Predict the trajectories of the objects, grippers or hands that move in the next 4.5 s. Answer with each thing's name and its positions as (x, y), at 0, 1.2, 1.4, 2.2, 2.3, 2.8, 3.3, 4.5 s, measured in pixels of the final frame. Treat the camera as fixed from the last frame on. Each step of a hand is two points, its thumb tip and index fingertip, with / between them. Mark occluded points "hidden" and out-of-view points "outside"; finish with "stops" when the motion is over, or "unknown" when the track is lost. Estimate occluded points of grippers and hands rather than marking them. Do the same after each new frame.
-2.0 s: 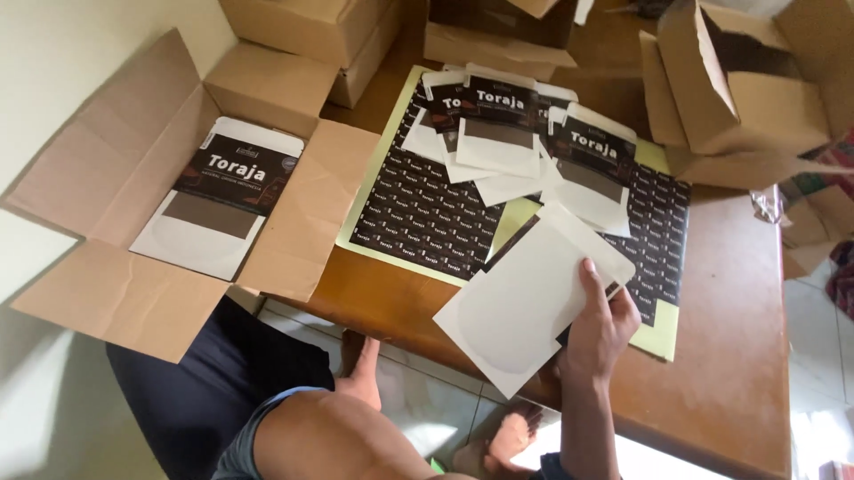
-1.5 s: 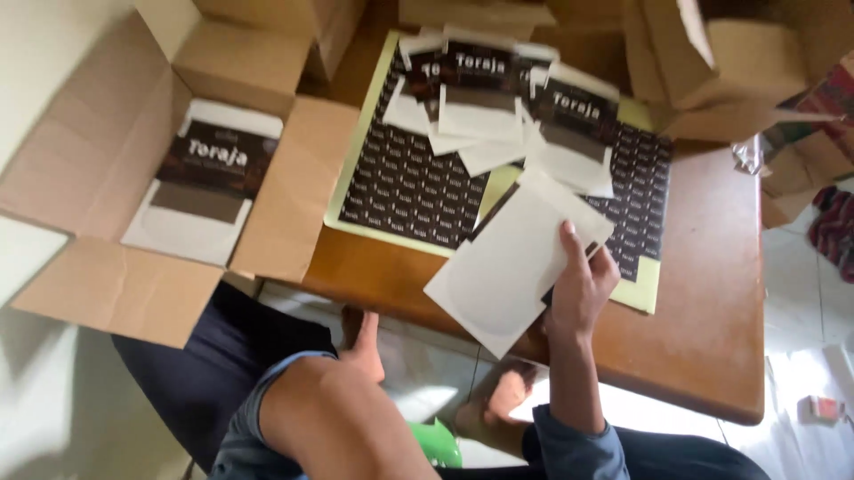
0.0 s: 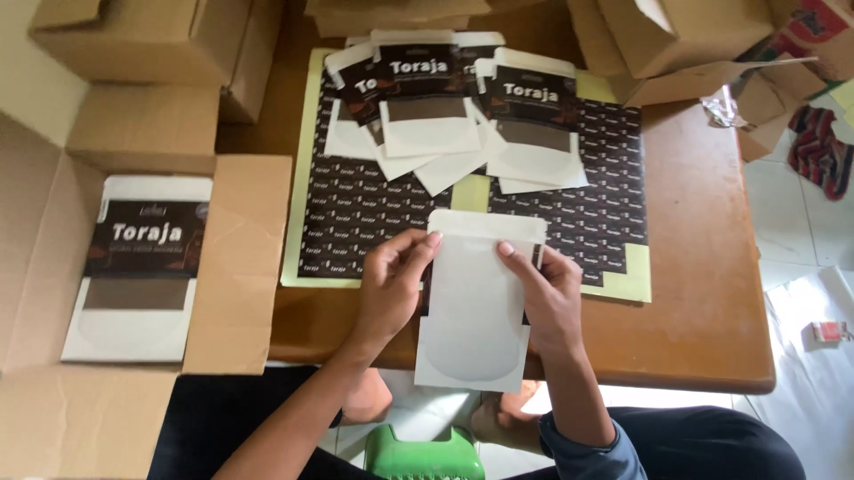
white pouch with brown Toraja label: (478, 300) (497, 297) (497, 295) (512, 280) (518, 278) (528, 275) (531, 271) (519, 274)
left hand: (439, 239)/(446, 258) (455, 247)/(466, 267) (454, 247)/(466, 277) (465, 255)/(454, 302) (472, 258)/(450, 306) (472, 258)/(455, 304) (473, 261)/(472, 267) (472, 256)/(470, 257)
right hand: (494, 241)/(501, 266) (527, 239)/(529, 262) (529, 242)/(528, 263) (561, 246)/(554, 262) (567, 239)/(559, 255) (583, 233)/(573, 246) (590, 235)/(580, 242) (576, 233)/(569, 247)

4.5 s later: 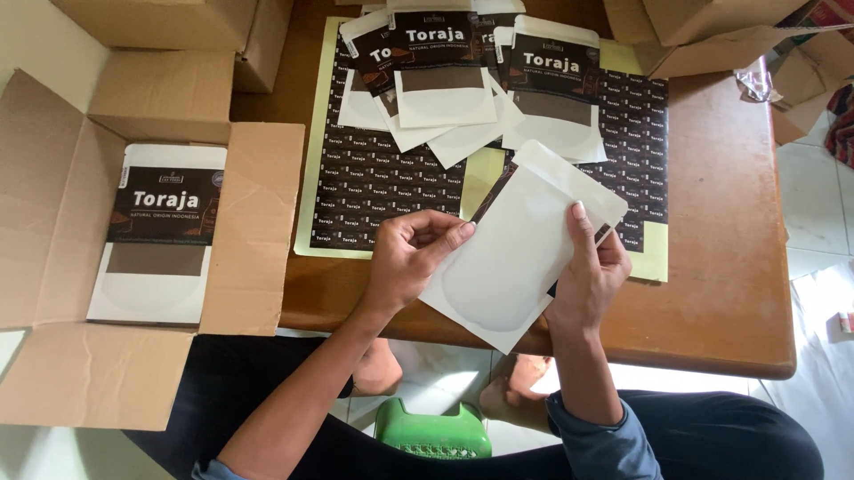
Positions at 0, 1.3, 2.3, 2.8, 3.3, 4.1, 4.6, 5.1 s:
white pouch with brown Toraja label: (519, 245) (497, 272) (477, 278) (477, 282) (471, 278) (466, 267) (461, 261) (461, 257)
left hand: (471, 227)/(470, 229) (460, 216)/(461, 220) (479, 223)/(464, 237) (480, 226)/(465, 241) (476, 219)/(459, 234) (465, 208)/(445, 225) (456, 204)/(440, 220) (453, 199)/(437, 215)
right hand: (576, 202)/(569, 217) (532, 220)/(532, 240) (524, 218)/(530, 221) (532, 218)/(535, 218) (529, 219)/(530, 219) (510, 231)/(532, 204) (510, 231)/(535, 194) (504, 236)/(526, 201)

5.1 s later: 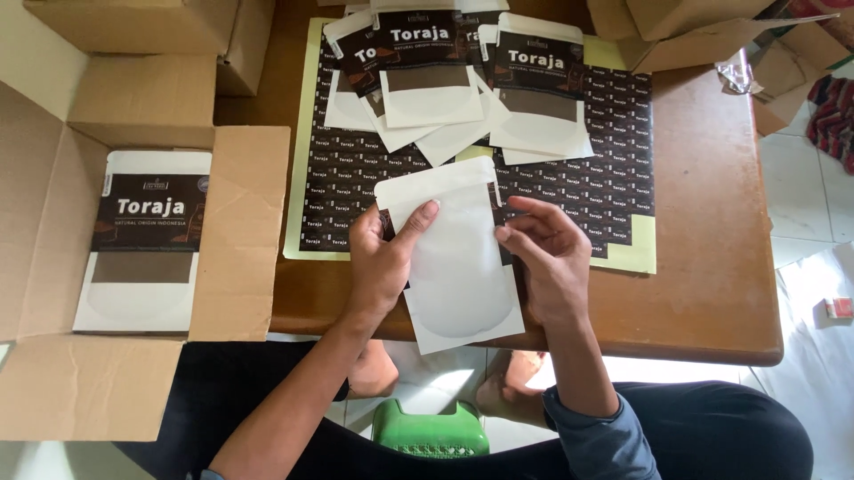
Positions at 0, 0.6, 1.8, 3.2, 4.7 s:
right hand: (493, 233)/(514, 197) (499, 251)/(511, 207) (508, 271)/(510, 221) (505, 260)/(515, 206) (505, 242)/(524, 195)

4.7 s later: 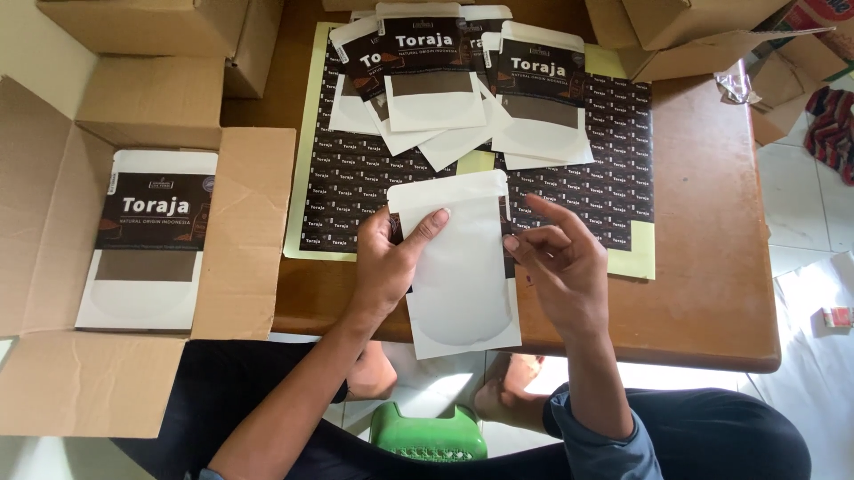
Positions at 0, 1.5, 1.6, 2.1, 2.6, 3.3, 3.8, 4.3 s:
white pouch with brown Toraja label: (456, 264) (489, 261) (487, 260) (478, 264) (475, 278) (469, 290) (474, 284) (477, 270)
left hand: (451, 207)/(433, 223) (493, 273)/(473, 229) (494, 267)/(472, 230) (485, 251)/(460, 230) (476, 234)/(457, 253) (479, 233)/(461, 249) (483, 243)/(469, 251) (475, 225)/(449, 257)
right hand: (507, 246)/(526, 199) (559, 220)/(578, 191) (550, 219)/(569, 188) (480, 251)/(496, 254) (478, 236)/(495, 251) (488, 234)/(497, 258) (518, 223)/(511, 245) (499, 226)/(504, 247)

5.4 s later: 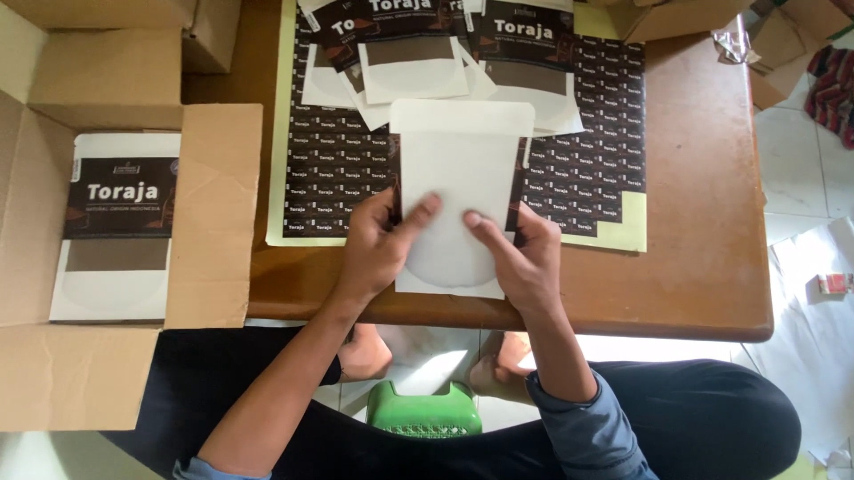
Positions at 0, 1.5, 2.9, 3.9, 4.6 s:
white pouch with brown Toraja label: (458, 200) (459, 142) (457, 116) (467, 120) (431, 123)
left hand: (447, 201)/(436, 222) (463, 221)/(438, 240) (445, 213)/(437, 211) (423, 186)/(399, 164) (410, 226)/(436, 162)
right hand: (462, 219)/(470, 236) (499, 198)/(482, 210) (494, 204)/(481, 200) (519, 219)/(501, 217) (406, 281)/(426, 212)

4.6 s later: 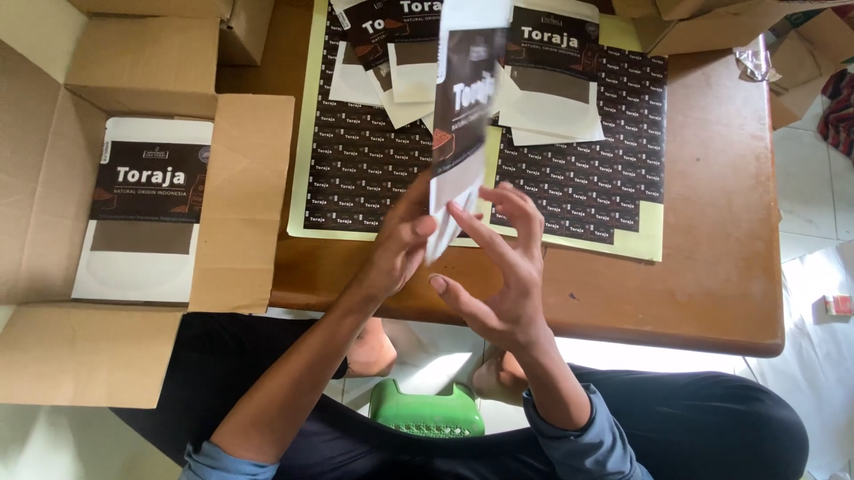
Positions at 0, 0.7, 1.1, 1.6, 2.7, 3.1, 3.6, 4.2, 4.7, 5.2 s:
white pouch with brown Toraja label: (464, 123) (473, 118) (485, 125) (496, 124) (489, 141) (502, 152) (486, 156) (482, 166) (489, 175) (489, 165)
left hand: (438, 222)/(463, 161) (478, 225)/(470, 215) (479, 222)/(470, 210) (471, 208)/(471, 211) (448, 194)/(454, 213) (482, 211)/(473, 219) (471, 207)/(466, 208) (453, 197)/(450, 223) (483, 204)/(463, 220) (434, 185)/(446, 210)
right hand: (431, 276)/(455, 209) (470, 227)/(494, 210) (479, 224)/(496, 205) (512, 206)/(507, 200) (525, 206)/(509, 202) (486, 212)/(499, 203) (521, 198)/(510, 211) (524, 204)/(513, 217) (480, 203)/(488, 220) (530, 204)/(512, 219)

